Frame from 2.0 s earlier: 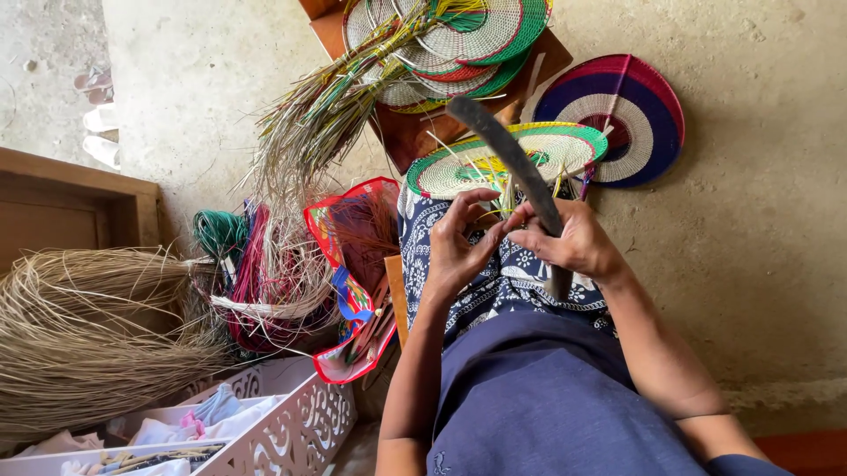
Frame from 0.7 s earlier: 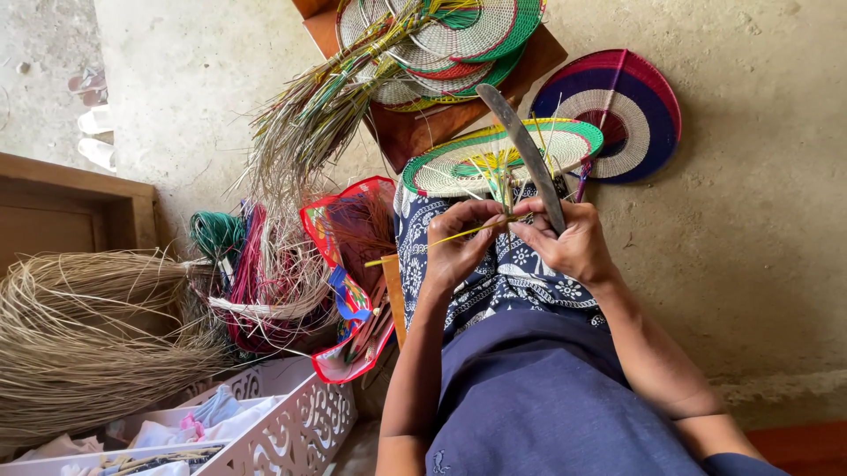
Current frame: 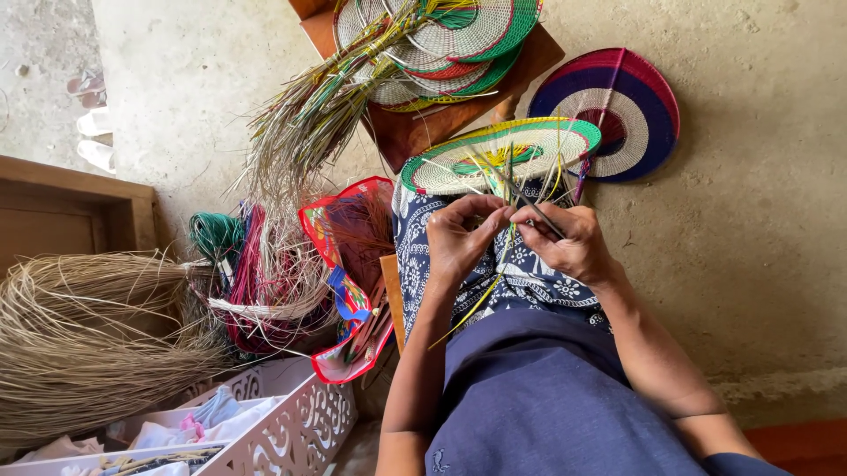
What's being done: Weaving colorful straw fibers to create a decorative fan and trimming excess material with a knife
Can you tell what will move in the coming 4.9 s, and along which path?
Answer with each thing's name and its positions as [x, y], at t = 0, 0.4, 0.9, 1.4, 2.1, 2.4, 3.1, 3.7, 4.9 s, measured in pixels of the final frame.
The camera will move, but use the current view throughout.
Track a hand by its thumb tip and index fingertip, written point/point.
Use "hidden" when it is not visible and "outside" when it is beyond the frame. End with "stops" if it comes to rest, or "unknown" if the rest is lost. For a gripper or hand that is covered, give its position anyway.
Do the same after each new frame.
curved knife with wooden handle: [536, 212] [560, 175] [558, 167] [565, 160] [566, 157] [564, 158] [574, 159] [580, 159] [684, 160]
left hand: [509, 213]/[502, 207] [516, 219]/[504, 206] [514, 216]/[509, 211] [512, 218]/[507, 212] [510, 210]/[509, 208] [514, 216]/[513, 210] [515, 207]/[514, 204] [495, 206]/[493, 207] [521, 217]/[517, 220]
right hand: [520, 223]/[515, 219] [526, 211]/[524, 200] [522, 213]/[524, 204] [520, 209]/[522, 208] [522, 205]/[526, 207] [522, 206]/[526, 206] [517, 210]/[527, 197] [529, 205]/[533, 208] [613, 185]/[619, 177]

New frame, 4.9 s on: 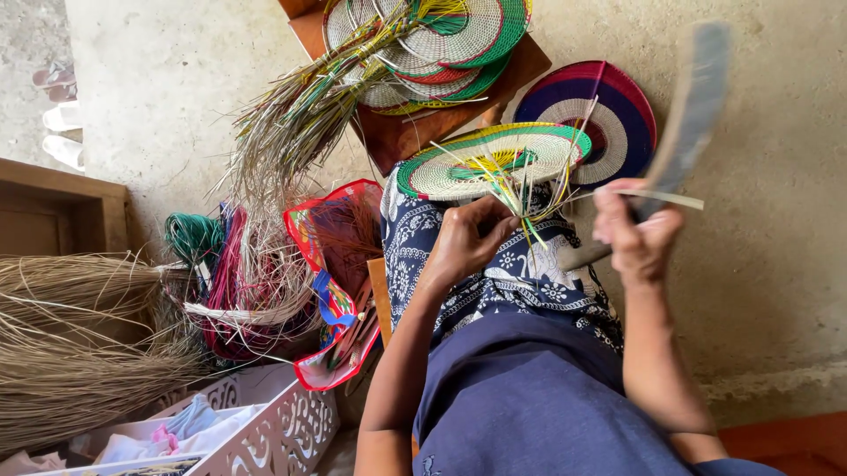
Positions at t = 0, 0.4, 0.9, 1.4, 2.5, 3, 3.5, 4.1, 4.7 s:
curved knife with wooden handle: [671, 169] [706, 203] [550, 169] [531, 216] [543, 213] [552, 172] [555, 175] [550, 182] [551, 189]
left hand: [515, 224]/[511, 226] [523, 224]/[514, 231] [518, 230]/[513, 236] [518, 218]/[512, 232] [518, 211]/[513, 230] [519, 221]/[516, 234] [520, 227]/[517, 238] [521, 227]/[516, 243] [521, 222]/[514, 236]
right hand: [603, 192]/[609, 185] [630, 260]/[621, 222] [528, 212]/[532, 207] [527, 234]/[520, 235] [528, 230]/[521, 219] [531, 207]/[539, 211] [539, 217]/[538, 216] [532, 233]/[532, 220] [540, 218]/[535, 216]

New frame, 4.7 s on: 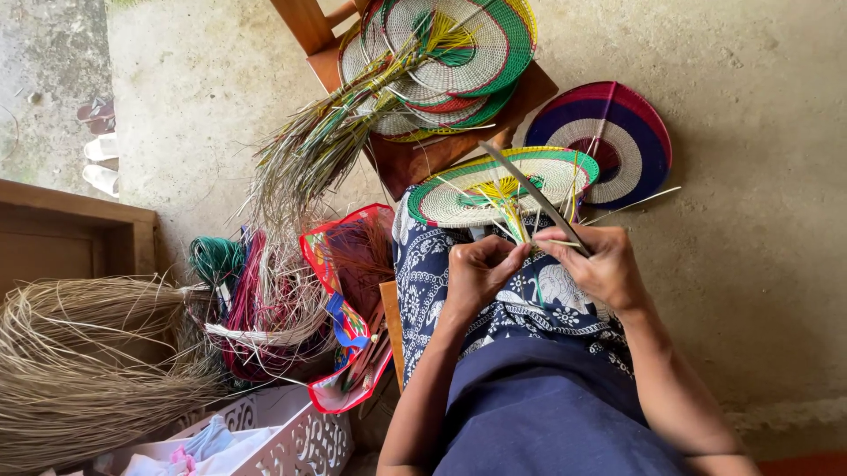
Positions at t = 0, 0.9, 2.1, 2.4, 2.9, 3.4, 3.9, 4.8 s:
curved knife with wooden handle: [556, 217] [555, 198] [632, 213] [692, 211] [603, 241] [567, 239] [538, 234] [360, 249]
green, white and yellow woven fan: [502, 188] [503, 186] [494, 192] [496, 191] [480, 193] [485, 194] [456, 195] [455, 209]
left hand: [527, 249]/[520, 262] [522, 253]/[512, 269] [519, 233]/[502, 230] [519, 238]/[510, 223] [511, 219]/[499, 206] [507, 202]/[492, 191] [491, 190]/[476, 182] [530, 194]/[520, 175]
right hand: [546, 245]/[540, 243] [528, 236]/[533, 232] [609, 245]/[601, 213] [668, 235]/[652, 210] [602, 259]/[570, 253] [559, 260]/[557, 269] [537, 254]/[530, 286] [332, 257]/[323, 254]

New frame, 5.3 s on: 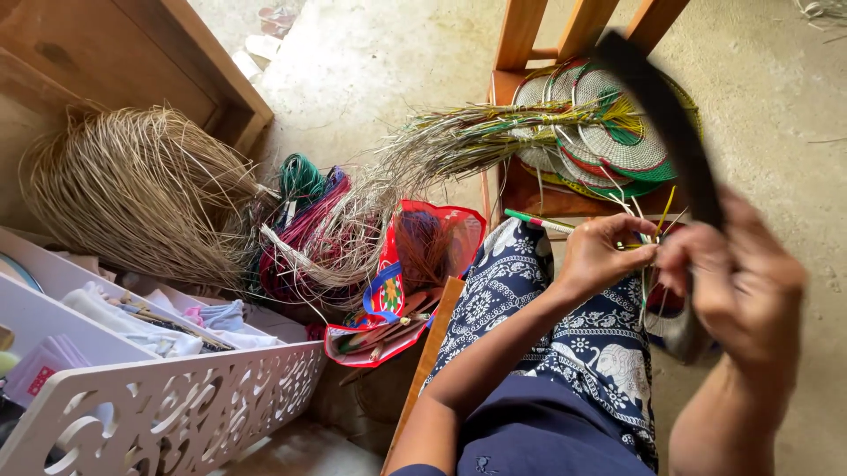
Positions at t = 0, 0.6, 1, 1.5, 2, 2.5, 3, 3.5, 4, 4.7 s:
curved knife with wooden handle: [699, 198] [749, 315] [765, 291] outside [831, 229] [825, 234] [809, 238] [821, 249] outside [803, 387]
green, white and yellow woven fan: [576, 230] [598, 245] [626, 252] [643, 331] [654, 332] [644, 331] [636, 332] [640, 330] [595, 327] [580, 308]
left hand: [651, 252]/[651, 234] [700, 283]/[695, 267] [720, 289]/[725, 261] [717, 287]/[726, 285] [784, 283]/[775, 289] [785, 282]/[776, 288] [784, 290]/[780, 293] [768, 279]/[750, 287] [728, 268]/[721, 273] [691, 248]/[672, 261]
right hand: [692, 232]/[698, 173] [671, 316]/[689, 290] [677, 302]/[679, 299] [789, 291]/[784, 268] [781, 265]/[760, 258] [747, 292]/[743, 270] [731, 294]/[735, 288] [779, 267]/[752, 288] outside [772, 373]/[808, 405]

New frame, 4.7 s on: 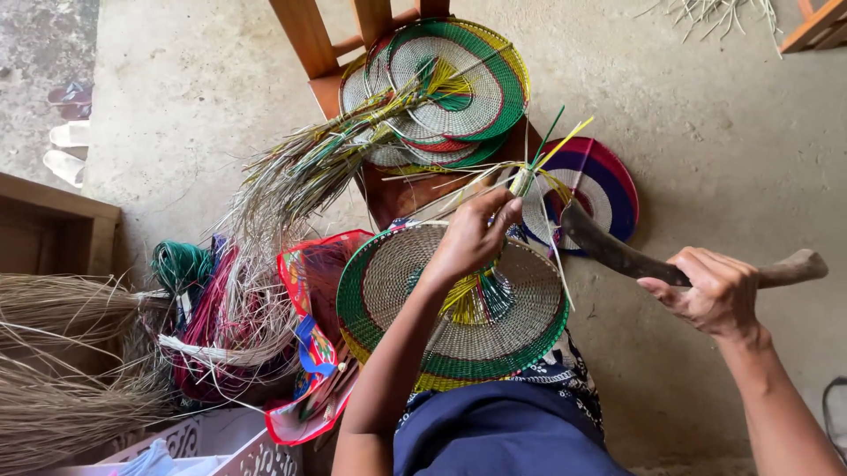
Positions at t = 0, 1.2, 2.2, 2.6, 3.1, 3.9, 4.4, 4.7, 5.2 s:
curved knife with wooden handle: [668, 271] [590, 201] [585, 194] [584, 193] [583, 192] [583, 186] [579, 186] [580, 187] [599, 193]
left hand: [518, 204]/[513, 218] [537, 216]/[536, 232] [542, 218]/[542, 219] [525, 208]/[528, 223] [537, 218]/[532, 229] [539, 208]/[543, 221] [543, 207]/[546, 222] [533, 203]/[535, 220] [528, 202]/[534, 218]
right hand: [641, 271]/[679, 283] [553, 215]/[591, 199] [545, 208]/[588, 195] [545, 210]/[584, 192] [545, 205]/[586, 191] [538, 202]/[574, 181] [541, 196]/[577, 182] [549, 199]/[585, 187] [556, 204]/[598, 192]

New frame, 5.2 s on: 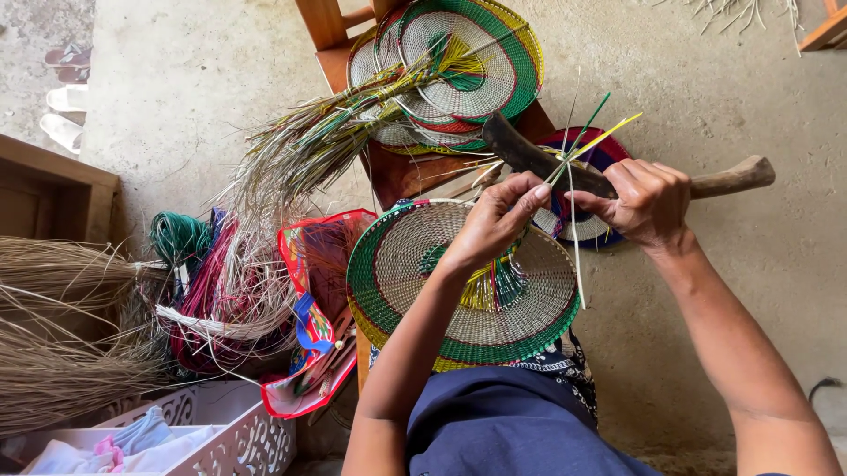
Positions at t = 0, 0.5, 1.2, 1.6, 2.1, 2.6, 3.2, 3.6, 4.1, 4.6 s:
curved knife with wooden handle: [615, 186] [600, 177] [603, 226] [610, 246] [619, 239] [644, 262] [691, 241] [677, 251] [673, 246] [662, 218]
green, white and yellow woven fan: [463, 283] [461, 283] [456, 278] [466, 278] [466, 278] [465, 287] [478, 275] [490, 273] stops
left hand: [546, 192]/[550, 209] [561, 202]/[555, 215] [512, 205]/[504, 207] [367, 226]/[378, 225] [383, 218]/[384, 206] [501, 202]/[499, 184] [588, 186]/[567, 189] [586, 185]/[582, 195] [582, 186]/[583, 199] [590, 215]/[584, 229]
right hand: [571, 196]/[614, 186] [564, 193]/[606, 183] [607, 244]/[616, 257] [618, 268]/[607, 283] [626, 260]/[614, 277] [647, 284]/[632, 298] [688, 266]/[680, 267] [678, 270]/[691, 275] [644, 245]/[679, 252] [623, 211]/[661, 225]

